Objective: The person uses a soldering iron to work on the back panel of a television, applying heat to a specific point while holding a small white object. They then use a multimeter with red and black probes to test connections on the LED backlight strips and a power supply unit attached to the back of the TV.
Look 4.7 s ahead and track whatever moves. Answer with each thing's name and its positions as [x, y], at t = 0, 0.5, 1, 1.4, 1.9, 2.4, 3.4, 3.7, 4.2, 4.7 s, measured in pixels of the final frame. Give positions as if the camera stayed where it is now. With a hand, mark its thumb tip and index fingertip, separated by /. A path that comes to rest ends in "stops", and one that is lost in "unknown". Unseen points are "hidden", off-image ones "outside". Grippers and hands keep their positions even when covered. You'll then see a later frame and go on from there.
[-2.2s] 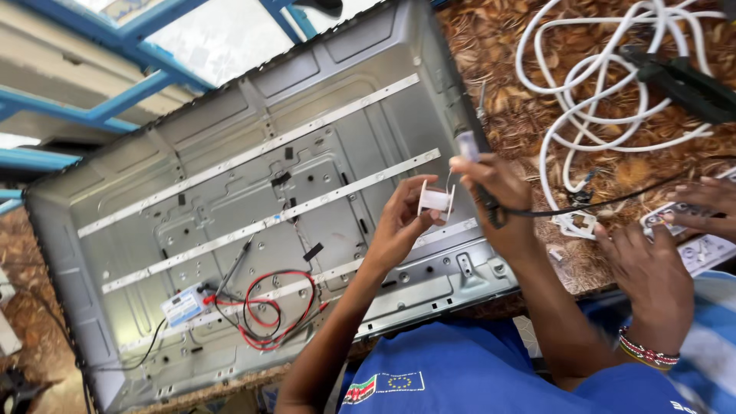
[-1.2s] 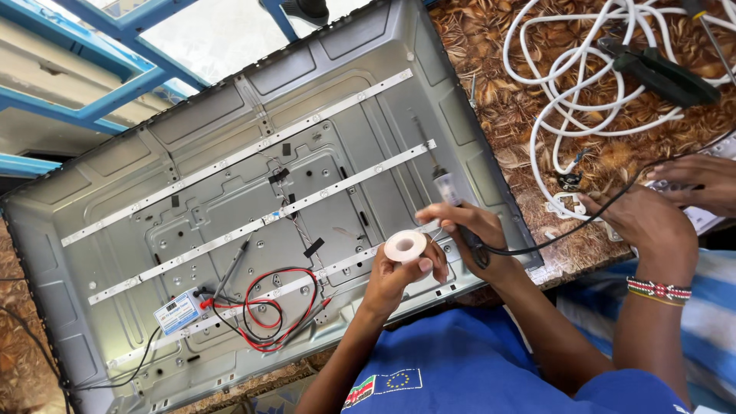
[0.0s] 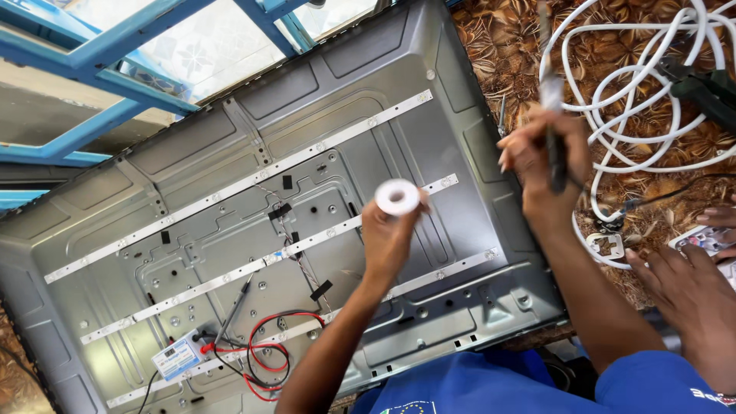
soldering iron with black handle: [552, 103] [483, 112] [480, 116] [484, 116] [477, 125] [477, 127] [467, 133] [464, 137] stops
small white solder wire spool: [398, 198] [410, 135] stops
left hand: [427, 198]/[427, 206] [411, 135]/[407, 124] [406, 137]/[405, 126] [407, 139]/[408, 127] [405, 149]/[409, 130] stops
right hand: [514, 137]/[530, 118] [479, 118]/[485, 108] [480, 119]/[488, 111] [483, 118]/[492, 115] [480, 122]/[491, 119] [479, 125]/[489, 122] [464, 143]/[460, 132] [467, 143]/[457, 141] [463, 144]/[453, 148] [461, 151]/[454, 154]

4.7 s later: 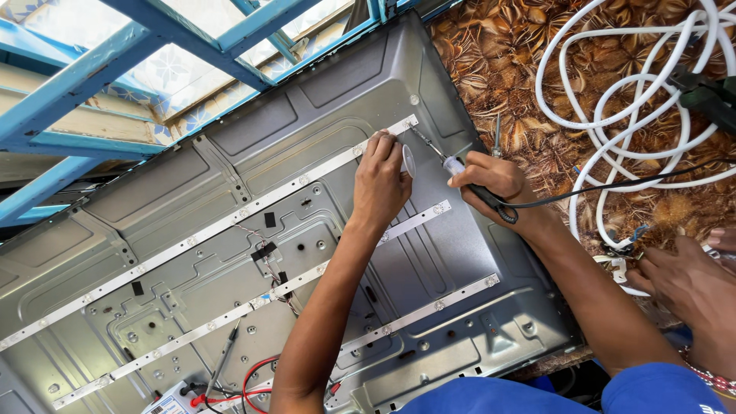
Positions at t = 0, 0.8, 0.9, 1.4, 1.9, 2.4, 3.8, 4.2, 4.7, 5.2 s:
soldering iron with black handle: [459, 170] [459, 168] [460, 167] [462, 166] [463, 165] [462, 167] [470, 160] [464, 163] [463, 164] [460, 168]
right hand: [458, 180]/[451, 184] [459, 176]/[449, 176] [459, 177]/[450, 175] [461, 176]/[453, 175] [464, 174]/[455, 176] [462, 177]/[455, 179] [464, 174]/[465, 169] [462, 174]/[457, 172] [461, 175]/[458, 173] [457, 179]/[451, 180]

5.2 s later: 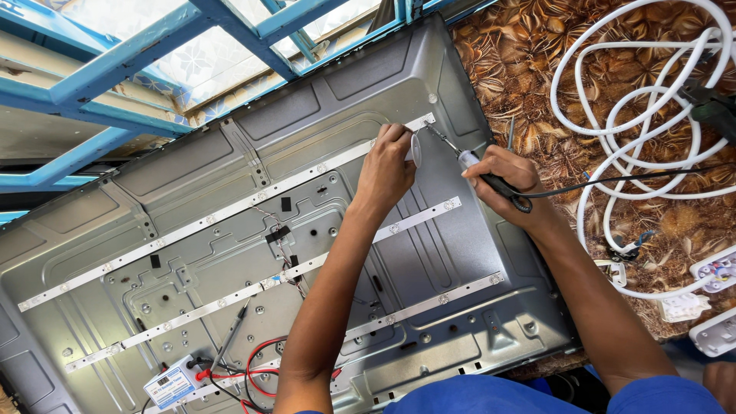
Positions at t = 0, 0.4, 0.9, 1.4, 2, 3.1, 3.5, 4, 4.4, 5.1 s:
soldering iron with black handle: [474, 164] [475, 165] [473, 163] [478, 158] [493, 132] [493, 129] [488, 137] [477, 146] [473, 152] [471, 155]
right hand: [470, 175]/[464, 175] [474, 174]/[467, 175] [471, 175]/[465, 174] [473, 175]/[467, 168] [494, 130]/[500, 123] [493, 127]/[498, 123] [480, 136]/[490, 128] [474, 150]/[476, 145] [475, 161]/[469, 160] [477, 164]/[467, 165]

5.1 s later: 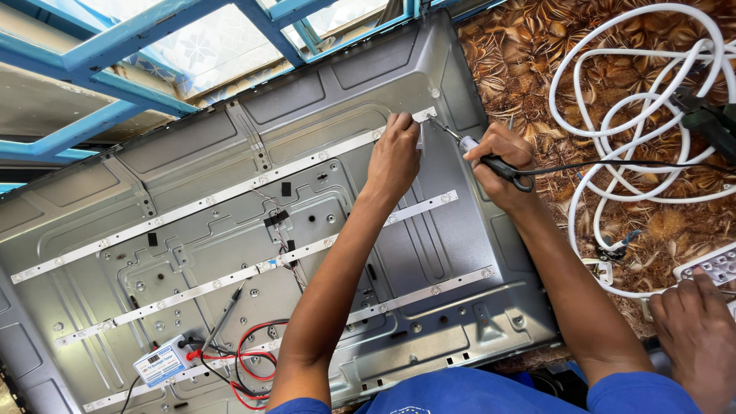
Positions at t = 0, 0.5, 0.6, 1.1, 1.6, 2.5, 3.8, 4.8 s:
soldering iron with black handle: [471, 147] [466, 154] [465, 156] [462, 156] [469, 151] [467, 151] [489, 144] [479, 150]
small white solder wire spool: [420, 138] [419, 140] [419, 139] [418, 139] [421, 140] [429, 134] [400, 129] [413, 128]
left hand: [413, 154]/[413, 140] [413, 154]/[413, 140] [413, 155]/[413, 140] [413, 155]/[414, 140] [414, 155]/[415, 141] [415, 145]/[420, 134] [388, 133]/[401, 118] [398, 133]/[404, 127]
right hand: [477, 157]/[467, 157] [471, 166]/[459, 169] [470, 166]/[458, 170] [466, 167]/[453, 171] [469, 163]/[460, 165] [469, 161]/[463, 159] [492, 148]/[499, 137] [480, 158]/[483, 149]

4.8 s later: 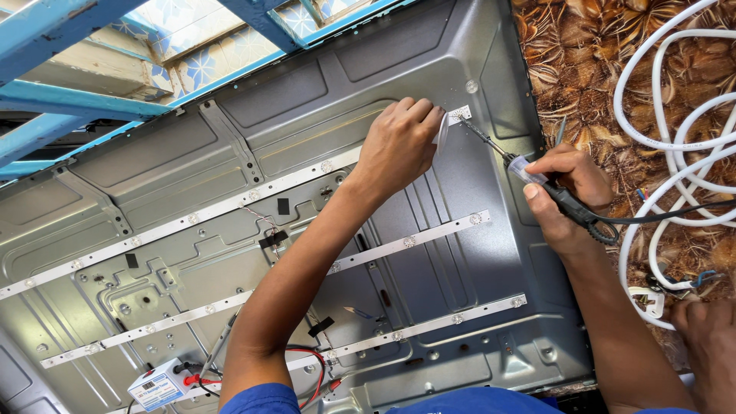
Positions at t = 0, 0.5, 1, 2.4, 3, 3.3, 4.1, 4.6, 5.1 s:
soldering iron with black handle: [528, 173] [517, 176] [509, 179] [526, 164] [525, 166] [530, 166] [526, 166] [521, 168] [520, 169]
left hand: [419, 136]/[428, 131] [429, 128]/[433, 128] [433, 133]/[439, 122] [430, 135]/[437, 125] [431, 131]/[438, 124] [430, 133]/[434, 118] [420, 129]/[437, 131] [424, 129]/[438, 130] [435, 130]/[440, 125]
right hand: [530, 185]/[533, 170] [514, 190]/[514, 182] [501, 189]/[505, 185] [524, 174]/[526, 162] [522, 173]/[525, 165] [532, 171]/[534, 164] [527, 181]/[530, 168] [519, 180]/[525, 171] [518, 175]/[523, 166]

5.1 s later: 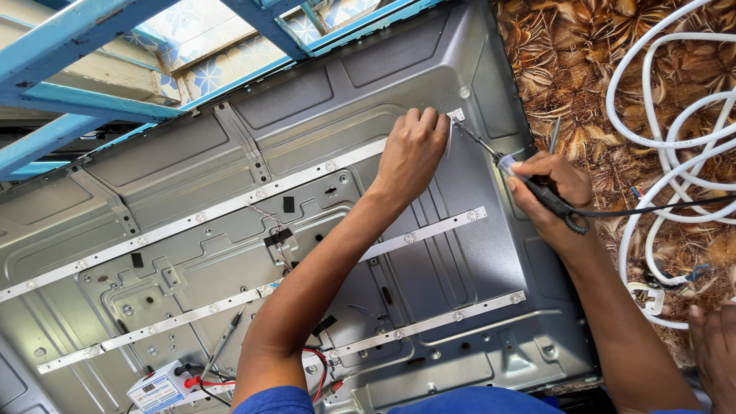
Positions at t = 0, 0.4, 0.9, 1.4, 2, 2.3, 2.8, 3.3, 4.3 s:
soldering iron with black handle: [513, 169] [517, 164] [519, 175] [500, 179] [501, 179] [499, 180] [494, 182] [489, 172] [489, 182]
right hand: [511, 175]/[515, 167] [510, 169]/[517, 161] [514, 188]/[508, 185] [498, 190]/[490, 200] [500, 192]/[492, 201] [498, 194]/[491, 205] [489, 196]/[491, 206] [483, 191]/[485, 198] [483, 200]/[486, 208]

